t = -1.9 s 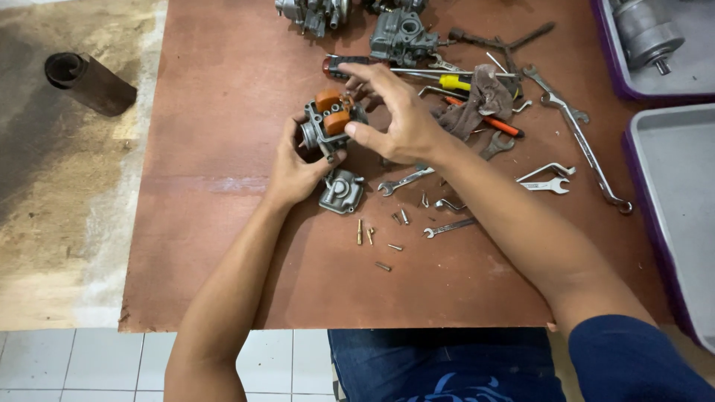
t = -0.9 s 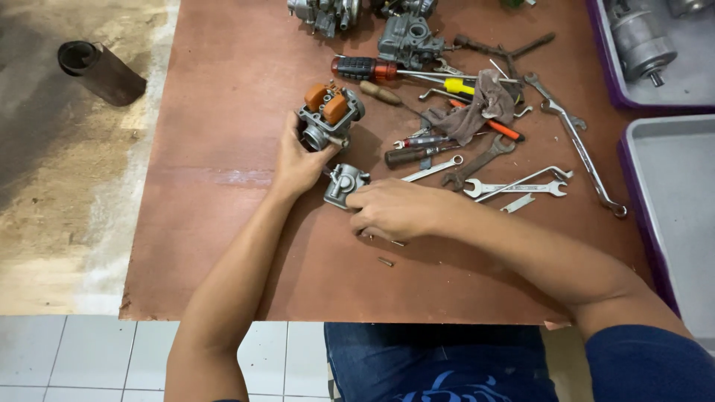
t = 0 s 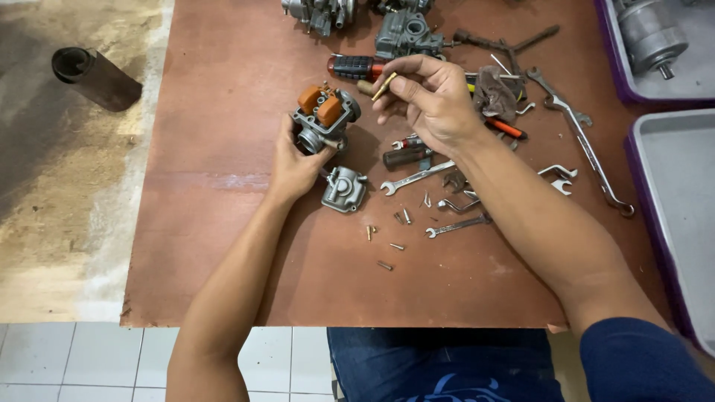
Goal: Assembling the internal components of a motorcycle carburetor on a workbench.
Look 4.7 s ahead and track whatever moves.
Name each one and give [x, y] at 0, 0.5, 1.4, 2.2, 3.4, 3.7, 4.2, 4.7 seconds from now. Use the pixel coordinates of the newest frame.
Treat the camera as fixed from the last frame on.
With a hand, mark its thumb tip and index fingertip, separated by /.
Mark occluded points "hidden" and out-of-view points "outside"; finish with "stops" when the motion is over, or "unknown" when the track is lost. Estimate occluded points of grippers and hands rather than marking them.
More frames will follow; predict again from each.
carburetor body with orange floats: [324, 116] [324, 117] [332, 123] [332, 127] stops
long brass jet tube: [384, 86] [393, 78] [366, 78] [335, 104] hidden hidden hidden hidden
right hand: [394, 83]/[386, 69] [401, 72]/[391, 51] [370, 81]/[372, 63] [344, 104]/[339, 94] [341, 108]/[330, 99] [336, 111]/[334, 104] stops

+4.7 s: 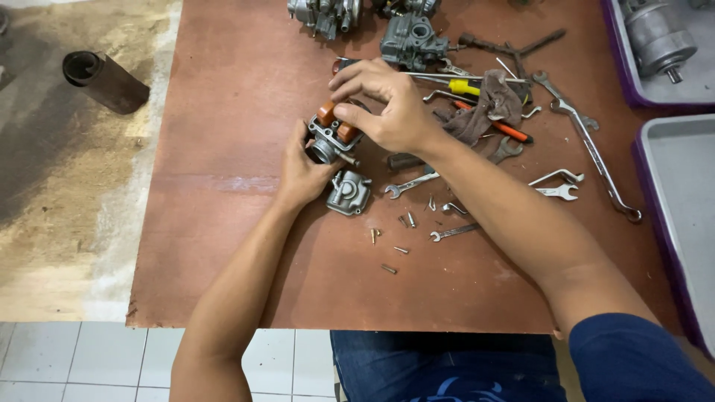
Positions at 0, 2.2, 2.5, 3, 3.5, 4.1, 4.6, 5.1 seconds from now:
carburetor body with orange floats: [334, 132] [343, 114] [325, 124] [327, 125] [326, 127] [323, 130] [321, 129] [323, 122]
long brass jet tube: hidden [344, 95] [322, 108] [326, 108] [326, 110] hidden hidden [324, 104]
left hand: [346, 159]/[325, 126] [361, 144]/[333, 113] [340, 152]/[318, 120] [339, 154]/[319, 121] [338, 155]/[318, 124] [343, 153]/[316, 124] [341, 150]/[317, 121] [337, 150]/[314, 118]

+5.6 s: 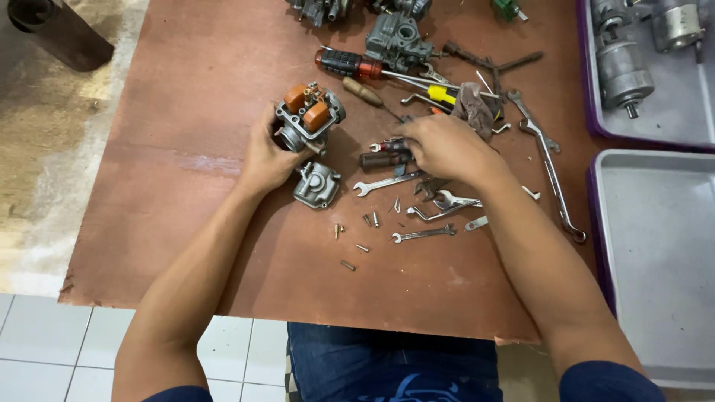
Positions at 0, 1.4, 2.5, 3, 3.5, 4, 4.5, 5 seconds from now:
carburetor body with orange floats: [307, 116] [313, 118] [314, 118] stops
long brass jet tube: [311, 97] [320, 99] [321, 99] [321, 99] [320, 100] [323, 99] stops
small silver open-end wrench: [390, 144] [386, 152] [344, 55] [305, 58] [298, 63] [300, 67] [289, 85] [288, 76]
dirty gray-brown rag: [475, 109] [457, 100] [343, 132] stops
left hand: [326, 145]/[297, 111] [327, 146]/[299, 116] [322, 149]/[304, 115] [321, 151]/[303, 118] [322, 152]/[303, 123] [323, 153]/[305, 118] [326, 156]/[306, 126] [319, 151]/[304, 128]
right hand: [408, 144]/[400, 144] [399, 152]/[402, 145] [359, 36]/[362, 11] [317, 40]/[317, 12] [304, 43]/[301, 19] [305, 48]/[300, 25] [283, 71]/[271, 58] [286, 62]/[267, 33]

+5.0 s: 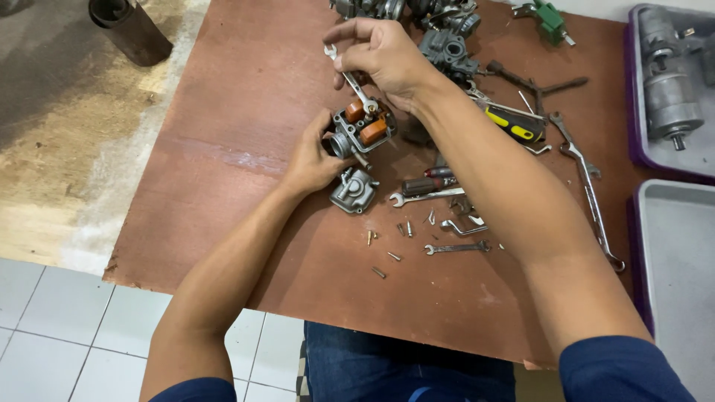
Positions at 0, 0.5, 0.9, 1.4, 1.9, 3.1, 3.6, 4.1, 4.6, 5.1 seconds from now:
carburetor body with orange floats: [361, 127] [358, 132] [359, 135] [356, 130] [355, 124] [349, 115] [355, 112] [360, 120] [354, 130] [353, 128]
long brass jet tube: [371, 111] [368, 114] [366, 117] [365, 113] [360, 106] [349, 94] [356, 91] [359, 104] [349, 116] [347, 115]
small silver open-end wrench: [351, 79] [353, 87] [357, 93] [372, 88] [395, 101] [380, 104] [388, 103] [393, 108] [388, 114] [384, 119]
left hand: [358, 155]/[347, 132] [353, 161]/[351, 123] [351, 164]/[352, 126] [355, 163]/[348, 129] [355, 157]/[351, 118] [367, 143]/[335, 126] [373, 150]/[342, 123] [375, 154]/[339, 93] [380, 172]/[346, 111] [384, 164]/[341, 116]
right hand: [341, 68]/[325, 40] [333, 76]/[339, 79] [347, 71]/[347, 82] [367, 52]/[375, 74] [410, 109]/[409, 92] [365, 145]/[390, 102] [374, 138]/[393, 96] [386, 140]/[398, 101] [378, 135]/[392, 107] [376, 134]/[397, 117]

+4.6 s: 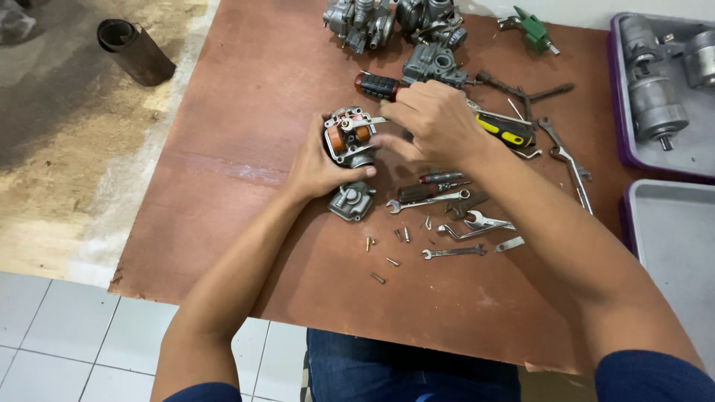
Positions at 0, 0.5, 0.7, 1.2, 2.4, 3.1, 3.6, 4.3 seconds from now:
small silver open-end wrench: [381, 119] [378, 125] [378, 132] [371, 139] [391, 107] [369, 104] [366, 106] [368, 114]
right hand: [373, 139]/[385, 113] [371, 139]/[390, 123] [373, 138]/[392, 132] [375, 143]/[383, 142] [384, 118]/[379, 107] [372, 121]/[365, 120] [367, 128]/[364, 126] [363, 117]/[378, 110]

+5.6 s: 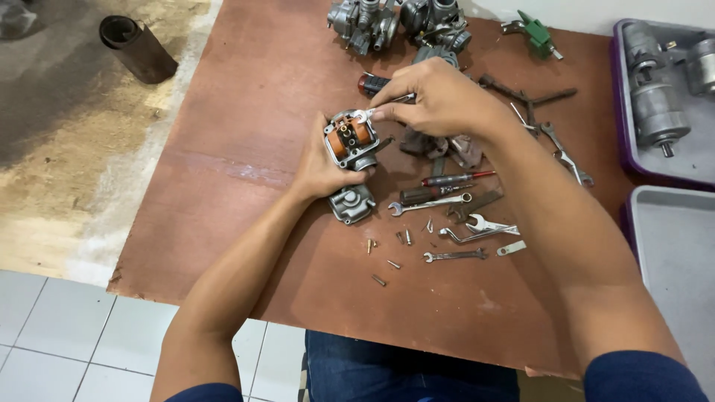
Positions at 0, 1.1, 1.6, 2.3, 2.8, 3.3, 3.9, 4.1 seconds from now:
small silver open-end wrench: [391, 104] [363, 101] [361, 107] [381, 117] [384, 111] [421, 161] [409, 177] [418, 176]
right hand: [381, 114]/[372, 104] [364, 123]/[349, 115] [363, 129]/[365, 111] [365, 124]/[386, 116] [368, 114]/[397, 115] [417, 169]/[427, 165] [416, 176]/[421, 168] [385, 226]/[386, 215]

